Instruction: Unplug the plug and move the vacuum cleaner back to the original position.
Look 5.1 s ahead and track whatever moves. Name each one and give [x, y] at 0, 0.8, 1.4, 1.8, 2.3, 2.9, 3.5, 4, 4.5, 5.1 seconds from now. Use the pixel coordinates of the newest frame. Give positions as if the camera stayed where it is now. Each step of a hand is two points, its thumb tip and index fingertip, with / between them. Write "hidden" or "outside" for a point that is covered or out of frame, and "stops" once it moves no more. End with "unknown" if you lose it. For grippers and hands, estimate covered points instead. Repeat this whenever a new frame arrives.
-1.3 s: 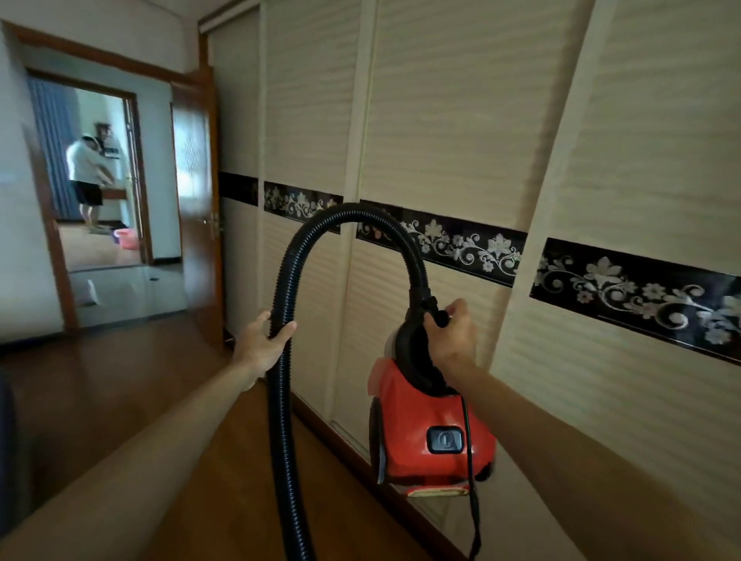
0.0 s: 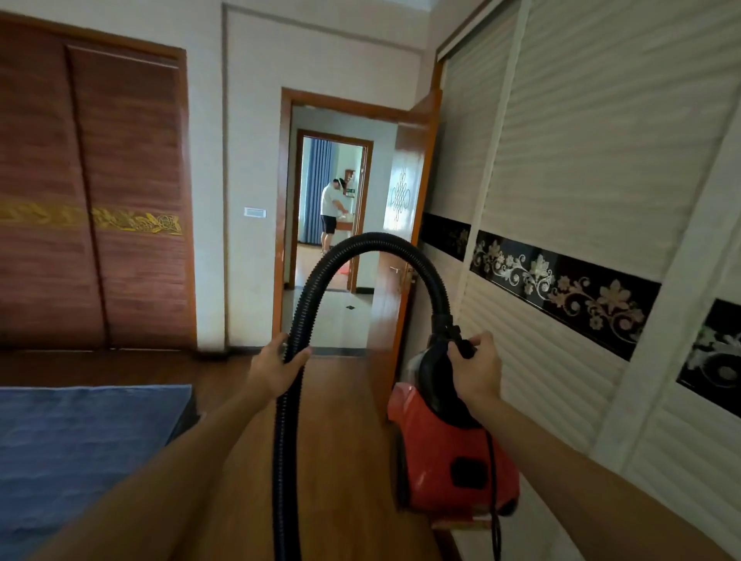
red canister vacuum cleaner with black hose: [449, 437] [371, 314] [319, 277] [288, 264] [244, 252] [190, 241] [133, 234] [84, 231] [33, 227] outside
left hand: [311, 349]/[299, 344] [292, 277]/[279, 276] [256, 251]/[245, 250] [229, 243]/[218, 243] [185, 237]/[172, 237] [130, 230]/[121, 232] [75, 224]/[68, 225] [24, 221]/[18, 223] outside outside
right hand: [456, 342]/[466, 348] [369, 269]/[374, 271] [315, 244]/[320, 245] [282, 235]/[286, 236] [233, 225]/[238, 227] [176, 217]/[180, 218] [115, 212]/[119, 213] [62, 211]/[67, 212] [10, 208]/[15, 208] outside

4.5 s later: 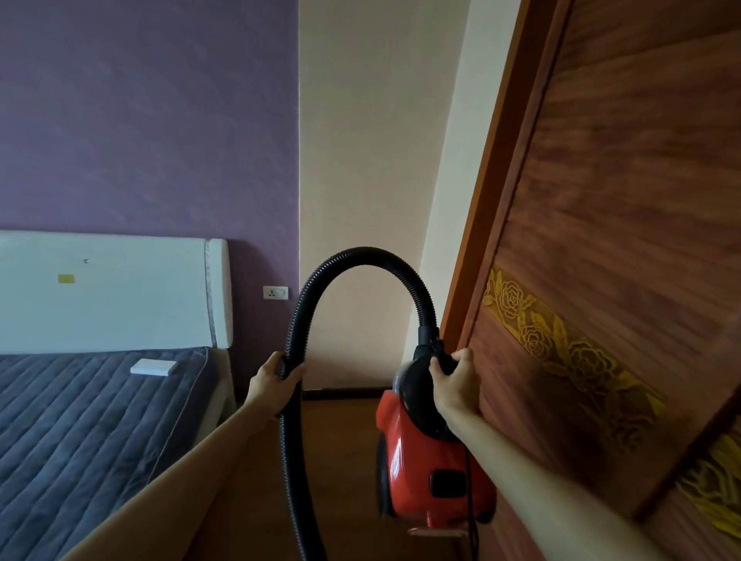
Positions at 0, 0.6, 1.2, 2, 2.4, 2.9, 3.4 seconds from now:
red canister vacuum cleaner with black hose: [432, 451] [412, 374] [386, 383] [375, 396] [376, 400] [375, 406] [375, 395]
left hand: [306, 365]/[295, 362] [340, 327]/[332, 327] [340, 353]/[336, 355] [338, 385]/[334, 386] [339, 388]/[336, 389] [335, 390]/[331, 389] [339, 377]/[330, 370]
right hand: [435, 356]/[447, 360] [413, 328]/[419, 330] [392, 362]/[397, 363] [382, 383]/[385, 386] [383, 387]/[386, 391] [382, 394]/[387, 396] [378, 399]/[386, 391]

